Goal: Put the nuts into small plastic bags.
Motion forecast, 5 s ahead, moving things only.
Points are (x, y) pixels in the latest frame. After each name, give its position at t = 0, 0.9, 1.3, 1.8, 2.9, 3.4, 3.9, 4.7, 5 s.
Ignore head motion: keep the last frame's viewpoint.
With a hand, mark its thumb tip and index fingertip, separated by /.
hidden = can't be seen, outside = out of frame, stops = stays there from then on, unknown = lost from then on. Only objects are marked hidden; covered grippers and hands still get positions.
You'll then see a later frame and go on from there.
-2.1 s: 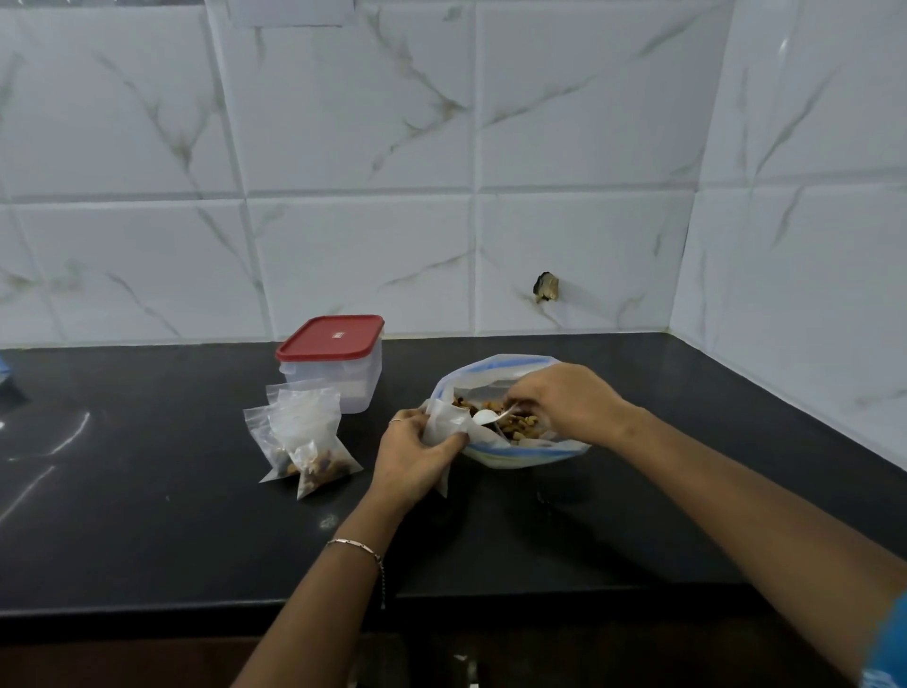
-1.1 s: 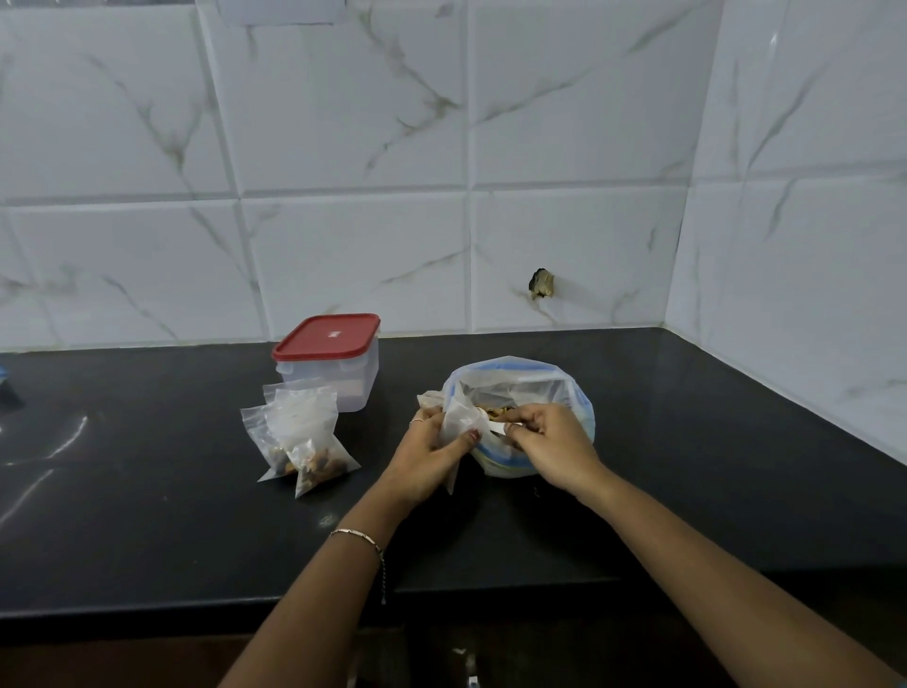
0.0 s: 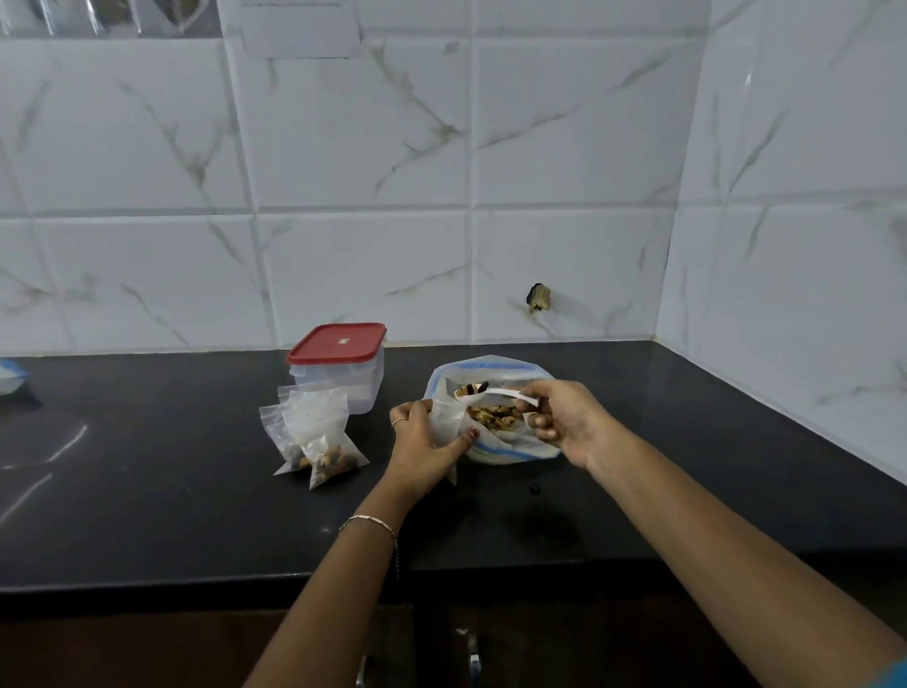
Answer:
white plastic spoon: (490, 392) (446, 393) (481, 387) (529, 416) (522, 412) stops
small clear zip bag: (449, 426) (445, 425) (446, 429) (447, 427) (407, 446) (411, 449) stops
left hand: (475, 435)/(444, 403) (467, 420)/(435, 400) (469, 426)/(435, 400) (468, 420)/(436, 401) (413, 462)/(397, 433) (379, 419)/(384, 423) (379, 416)/(383, 418) (389, 426)/(390, 424) (393, 428)/(396, 424)
right hand: (524, 396)/(517, 399) (470, 415)/(460, 390) (516, 383)/(498, 377) (560, 414)/(560, 411) (426, 408)/(425, 410) (434, 408)/(434, 409) (425, 411)/(422, 410) (409, 419)/(407, 415) (404, 422)/(404, 418)

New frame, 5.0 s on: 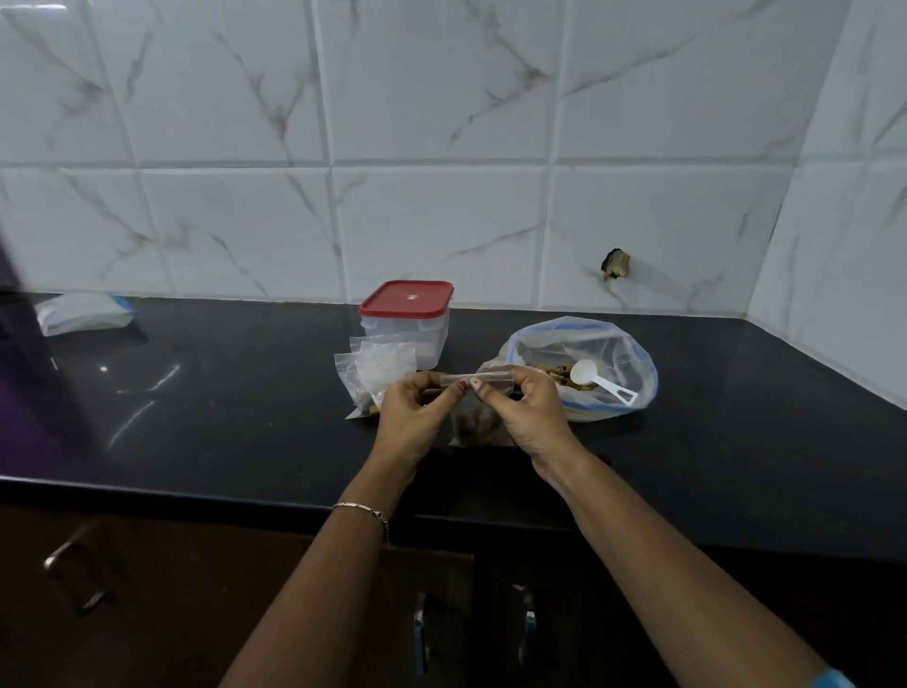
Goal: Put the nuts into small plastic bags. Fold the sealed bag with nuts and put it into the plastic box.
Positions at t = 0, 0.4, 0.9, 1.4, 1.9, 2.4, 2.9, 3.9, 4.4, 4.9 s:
white plastic spoon: (599, 380) (599, 380) (599, 380) (599, 380) (593, 377) (582, 377) (585, 387) (597, 316) (755, 405) (758, 415)
small clear zip bag: (475, 411) (470, 403) (398, 400) (426, 410) stops
left hand: (463, 385)/(465, 381) (450, 378)/(449, 385) (378, 370)/(374, 373) (472, 379)/(456, 342) (553, 409)/(542, 373) (544, 409)/(535, 393) (547, 412)/(534, 396) (565, 408)/(548, 395) (520, 368)/(481, 355) (519, 367)/(510, 366)
right hand: (473, 380)/(473, 375) (487, 369)/(481, 372) (501, 369)/(500, 366) (579, 363)/(579, 361) (585, 383)/(589, 391) (565, 396)/(576, 399) (565, 408)/(573, 403) (595, 340)/(601, 340) (772, 397)/(781, 403) (656, 356)/(640, 396)

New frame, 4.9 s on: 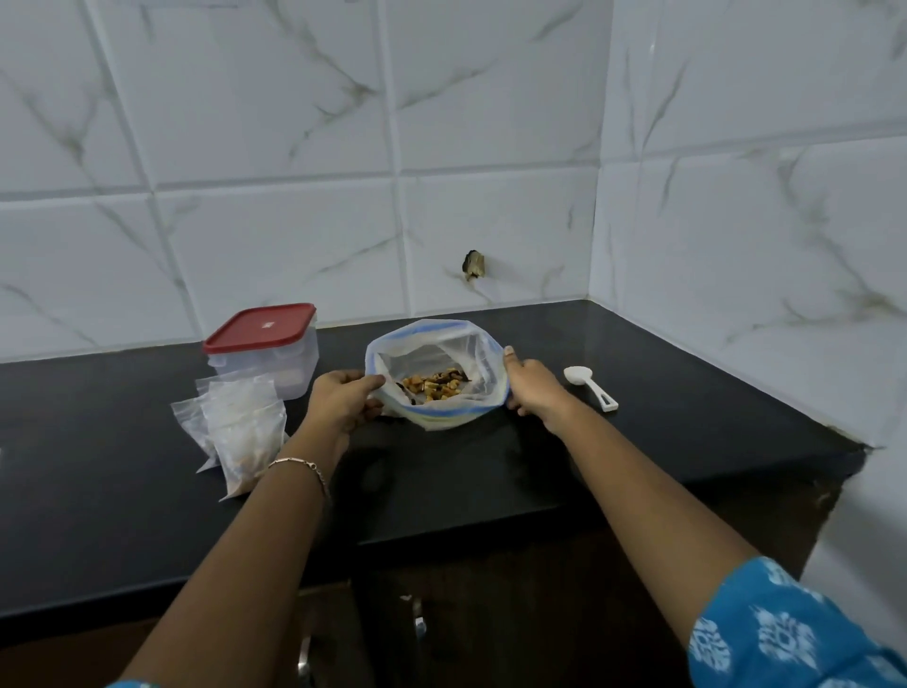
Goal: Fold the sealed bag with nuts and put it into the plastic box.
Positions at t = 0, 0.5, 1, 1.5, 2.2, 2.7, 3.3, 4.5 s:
large blue-zip bag of nuts: (438, 374) (417, 355) (418, 350) (421, 349) (414, 339) stops
left hand: (383, 379)/(376, 379) (352, 346)/(362, 350) (339, 339)/(319, 325) (320, 299)/(311, 324) (324, 289)/(337, 305) (334, 312)/(326, 311) (333, 301)/(315, 326) (322, 274)/(339, 307)
right hand: (504, 347)/(499, 385) (483, 325)/(471, 329) (500, 304)/(505, 290) (519, 292)/(508, 299) (490, 266)/(488, 270) (495, 286)/(509, 269) (505, 284)/(500, 296) (487, 276)/(495, 272)

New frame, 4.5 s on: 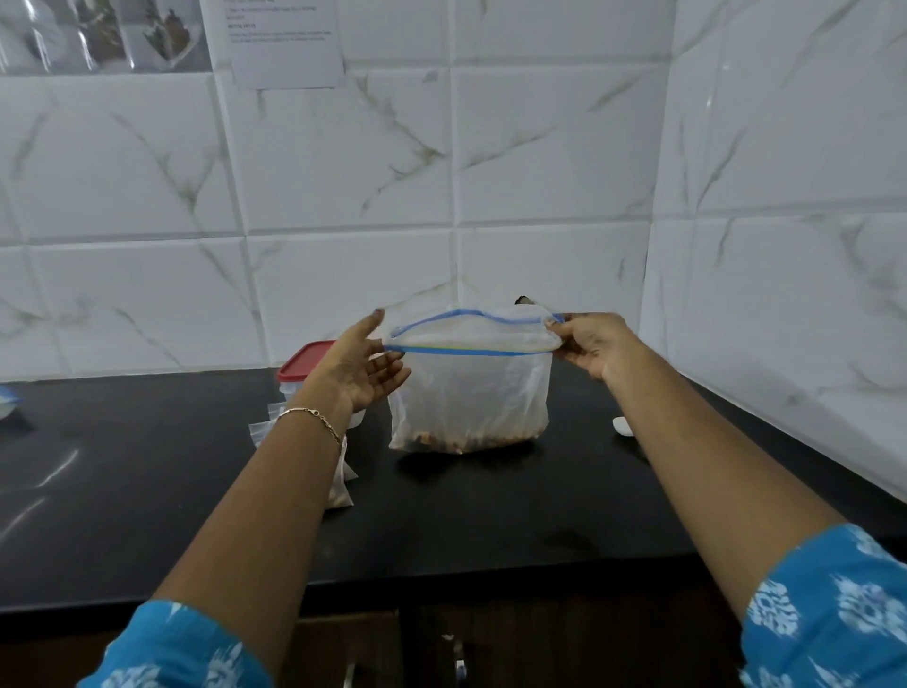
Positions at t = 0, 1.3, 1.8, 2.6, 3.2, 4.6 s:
left hand: (390, 316)/(402, 347) (382, 323)/(394, 317) (391, 314)/(373, 328) (362, 290)/(386, 292) (390, 322)/(398, 301) (368, 287)/(370, 282)
right hand: (540, 325)/(548, 322) (565, 323)/(553, 315) (552, 335)/(554, 334) (567, 298)/(569, 284) (582, 299)/(542, 322) (559, 286)/(568, 276)

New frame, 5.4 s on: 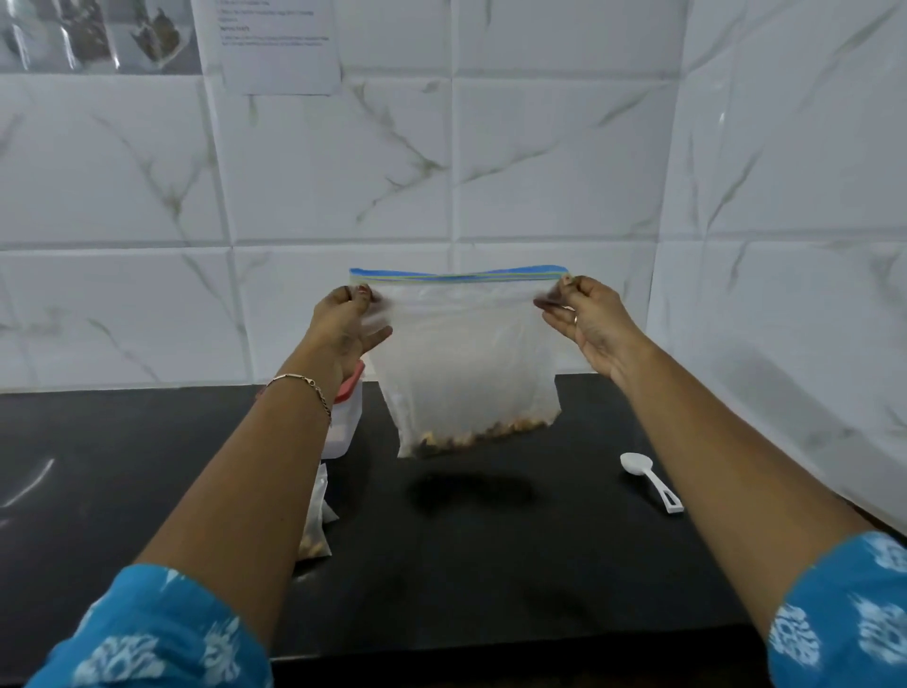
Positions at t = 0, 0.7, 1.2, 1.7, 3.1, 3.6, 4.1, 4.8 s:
large blue-zip bag of nuts: (466, 360) (468, 468) (468, 474) (473, 473) (472, 473) (476, 471) (471, 460) (473, 412)
left hand: (367, 292)/(376, 297) (377, 471)/(358, 447) (396, 503)/(412, 496) (403, 465)/(401, 466) (435, 458)/(413, 450) (436, 478)/(440, 458) (428, 474)/(440, 453) (453, 438)/(442, 416)
right hand: (559, 280)/(551, 293) (565, 474)/(577, 476) (555, 491)/(537, 496) (542, 458)/(551, 469) (522, 461)/(533, 451) (524, 464)/(513, 460) (514, 463)/(515, 463) (511, 437)/(505, 423)

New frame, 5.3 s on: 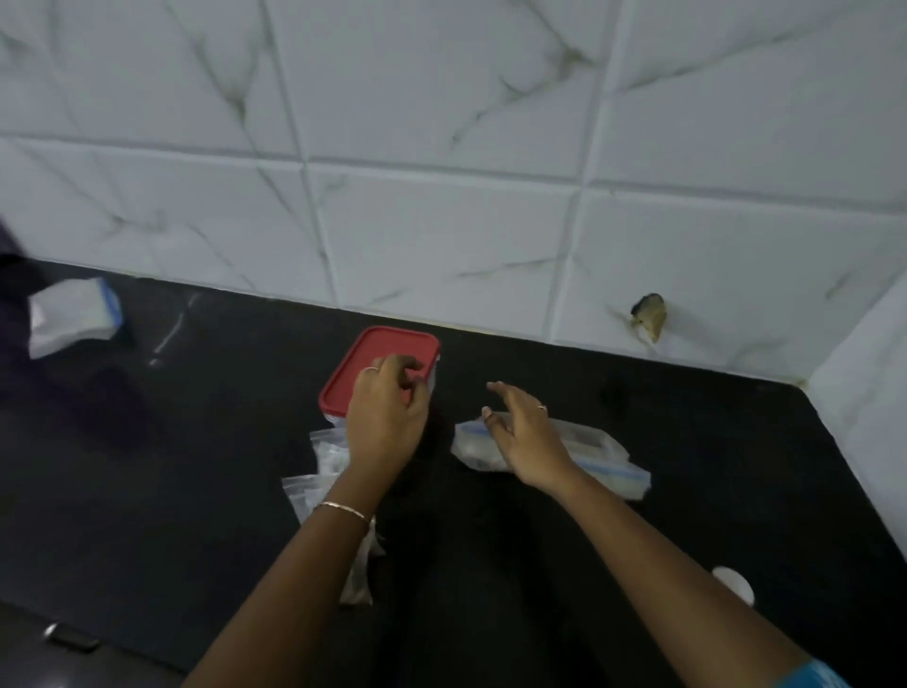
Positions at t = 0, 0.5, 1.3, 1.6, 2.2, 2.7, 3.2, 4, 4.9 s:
clear plastic box: (337, 416) (379, 422) (466, 436) (540, 550) (673, 629) (680, 622) (670, 611) (683, 592) (708, 575)
red box lid: (377, 363) (388, 377) (494, 380) (556, 498) (681, 578) (687, 576) (694, 578) (787, 554) outside
left hand: (413, 376)/(415, 363) (343, 376)/(341, 385) (428, 341)/(440, 348) (512, 429)/(523, 430) (644, 495)/(654, 497) (634, 654)/(610, 492) (631, 648)/(614, 486) (627, 653)/(617, 496) (655, 643)/(637, 494)
right hand: (485, 409)/(490, 381) (410, 365)/(426, 375) (545, 359)/(566, 349) (617, 489)/(621, 478) (796, 604)/(760, 588) (654, 507)/(647, 471) (590, 498)/(596, 490) outside/(890, 495) outside

